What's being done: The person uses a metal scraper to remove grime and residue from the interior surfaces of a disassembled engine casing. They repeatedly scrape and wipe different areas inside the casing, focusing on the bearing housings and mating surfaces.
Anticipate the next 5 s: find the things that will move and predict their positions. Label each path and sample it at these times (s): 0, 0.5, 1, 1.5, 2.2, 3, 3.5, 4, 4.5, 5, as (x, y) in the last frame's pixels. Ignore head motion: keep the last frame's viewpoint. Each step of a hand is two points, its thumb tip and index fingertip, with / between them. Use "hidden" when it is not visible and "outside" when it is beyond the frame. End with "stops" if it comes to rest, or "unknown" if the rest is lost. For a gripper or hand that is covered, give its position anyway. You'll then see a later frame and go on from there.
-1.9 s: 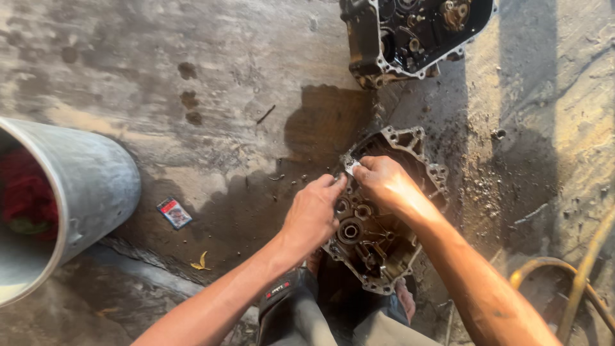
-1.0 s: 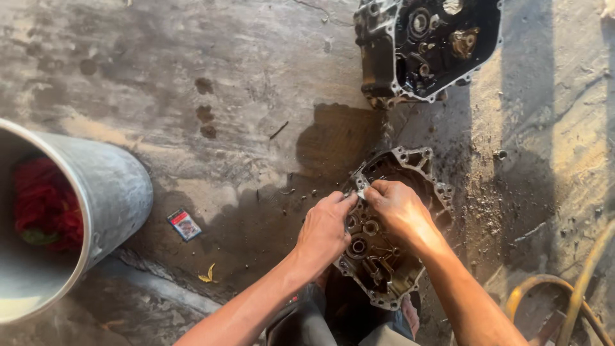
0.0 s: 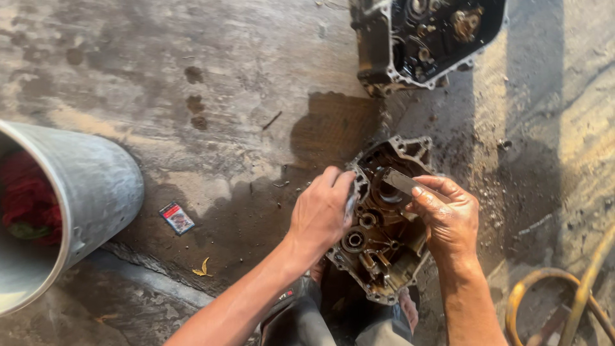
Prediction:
flat metal scraper blade: (415, 188) (433, 208) (440, 213) (429, 203) (385, 177) (388, 170) (398, 167) (379, 199) (387, 191) (368, 182)
left hand: (349, 198)/(351, 175) (361, 192)/(360, 190) (343, 204)/(341, 191) (300, 192)/(305, 185) (326, 218)/(340, 193) (329, 220)/(343, 196) (332, 224)/(342, 195) (330, 220)/(341, 194) (332, 214)/(342, 191) (335, 208)/(342, 189)
right hand: (415, 191)/(417, 180) (435, 212)/(440, 203) (444, 217)/(449, 208) (441, 200)/(440, 193) (387, 177)/(388, 166) (382, 172)/(379, 163) (395, 174)/(394, 163) (374, 197)/(375, 185) (377, 196)/(383, 186) (365, 186)/(364, 175)

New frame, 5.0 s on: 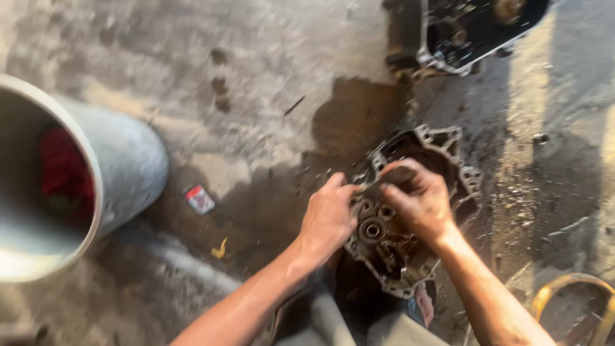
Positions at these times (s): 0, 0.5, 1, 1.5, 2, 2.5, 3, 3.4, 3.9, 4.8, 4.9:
flat metal scraper blade: (387, 182) (434, 158) (391, 169) (426, 184) (431, 206) (431, 205) (420, 184) (379, 189) (372, 180) (418, 161) (419, 164)
left hand: (351, 207)/(359, 188) (351, 211)/(356, 193) (348, 211)/(354, 191) (372, 199)/(358, 185) (364, 176)/(359, 173) (329, 140)/(324, 119) (358, 171)/(350, 142) (353, 204)/(359, 172) (349, 210)/(362, 186) (361, 206)/(353, 169) (358, 206)/(353, 168)
right hand: (384, 186)/(383, 174) (431, 154)/(432, 142) (387, 173)/(386, 160) (420, 187)/(425, 174) (423, 209)/(428, 194) (422, 208)/(427, 193) (416, 188)/(419, 173) (383, 210)/(377, 198) (380, 209)/(371, 194) (415, 166)/(416, 156) (418, 167)/(420, 155)

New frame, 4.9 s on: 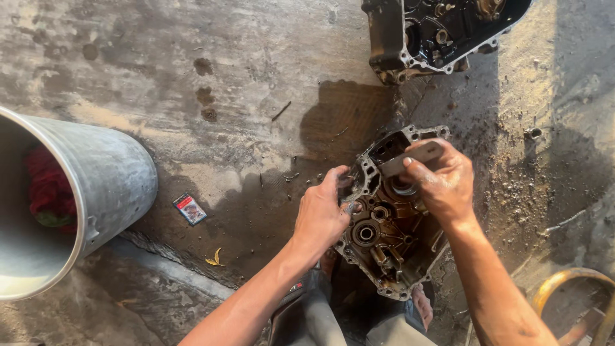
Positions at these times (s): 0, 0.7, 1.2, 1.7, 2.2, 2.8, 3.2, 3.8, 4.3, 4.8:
flat metal scraper blade: (411, 160) (395, 170) (398, 165) (378, 171) (383, 165) (425, 177) (444, 192) (438, 195) stops
left hand: (352, 204)/(345, 166) (349, 204)/(345, 169) (347, 203)/(346, 169) (349, 204)/(347, 172) (346, 202)/(344, 171) (339, 200)/(358, 163) (359, 178)/(356, 176) (372, 173)/(362, 174) (378, 164)/(360, 156) (356, 182)/(356, 168)
right hand: (410, 163)/(412, 151) (389, 175)/(387, 159) (392, 167)/(390, 151) (376, 178)/(369, 165) (380, 171)/(378, 159) (418, 176)/(419, 164) (440, 192)/(441, 176) (434, 196)/(434, 181) stops

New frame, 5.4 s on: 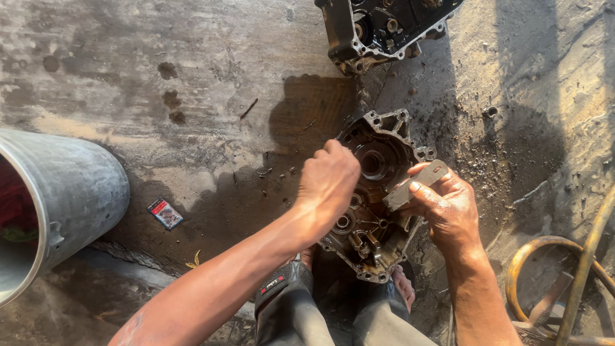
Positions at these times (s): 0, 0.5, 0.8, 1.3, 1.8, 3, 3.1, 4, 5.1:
flat metal scraper blade: (416, 185) (420, 186) (418, 188) (419, 188) (419, 188) (415, 192) (414, 191) (418, 193) (357, 170)
left hand: (332, 176)/(333, 161) (278, 158)/(266, 153) (322, 164)/(325, 162) (338, 168)/(337, 167) (300, 126)/(299, 130) (336, 184)/(330, 186) (337, 184)/(332, 183) (327, 179)/(317, 169) (325, 193)/(324, 180)
right hand: (412, 184)/(411, 171) (418, 186)/(415, 172) (416, 187)/(413, 174) (417, 186)/(415, 174) (416, 188)/(414, 173) (412, 191)/(410, 177) (413, 191)/(410, 178) (416, 192)/(413, 179) (355, 170)/(357, 156)

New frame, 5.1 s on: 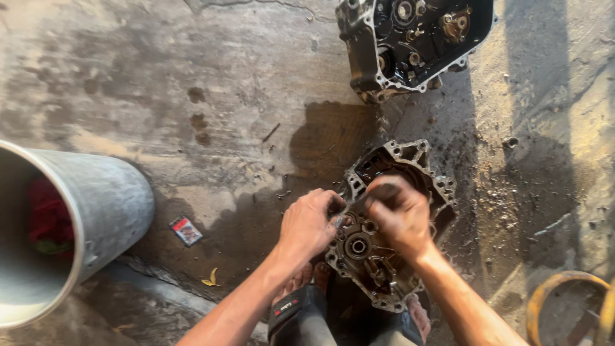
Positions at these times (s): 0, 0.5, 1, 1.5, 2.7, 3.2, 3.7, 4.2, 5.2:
flat metal scraper blade: (375, 196) (381, 153) (437, 197) (444, 207) (389, 178) (389, 191) (387, 191) (395, 191) (388, 193)
left hand: (342, 217)/(341, 204) (348, 215)/(341, 200) (346, 186)/(344, 177) (344, 161)/(342, 162) (348, 184)/(341, 183) (347, 186)/(342, 183) (346, 189)/(359, 178) (360, 187)/(356, 184) (336, 180)/(336, 166)
right hand: (372, 196)/(374, 182) (376, 150)/(366, 147) (429, 200)/(438, 184) (438, 211)/(445, 193) (387, 179)/(399, 163) (386, 186)/(406, 177) (386, 188)/(401, 182) (385, 186)/(400, 180) (393, 191)/(402, 188)

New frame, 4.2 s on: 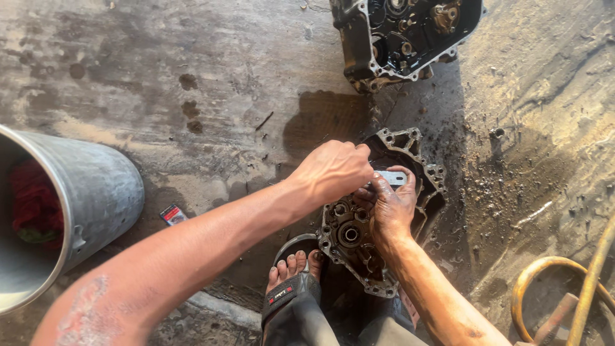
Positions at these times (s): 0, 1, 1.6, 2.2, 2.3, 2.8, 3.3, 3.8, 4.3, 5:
flat metal scraper blade: (386, 179) (380, 180) (362, 185) (353, 185) (353, 185) (362, 188) (364, 185) (360, 178) (355, 182) (356, 181)
left hand: (352, 174)/(349, 171) (329, 167)/(329, 153) (332, 170)/(326, 160) (331, 176)/(343, 159) (333, 175)/(343, 159) (333, 166)/(341, 153) (336, 167)/(340, 156) (336, 168)/(342, 155) (335, 174)/(343, 159) (350, 175)/(350, 169)
right hand: (376, 173)/(392, 168) (384, 177)/(394, 174) (366, 191)/(370, 199) (350, 193)/(341, 199) (354, 191)/(345, 197) (366, 198)/(355, 205) (364, 191)/(357, 203) (361, 182)/(367, 191) (355, 186)/(346, 195) (351, 184)/(344, 193)

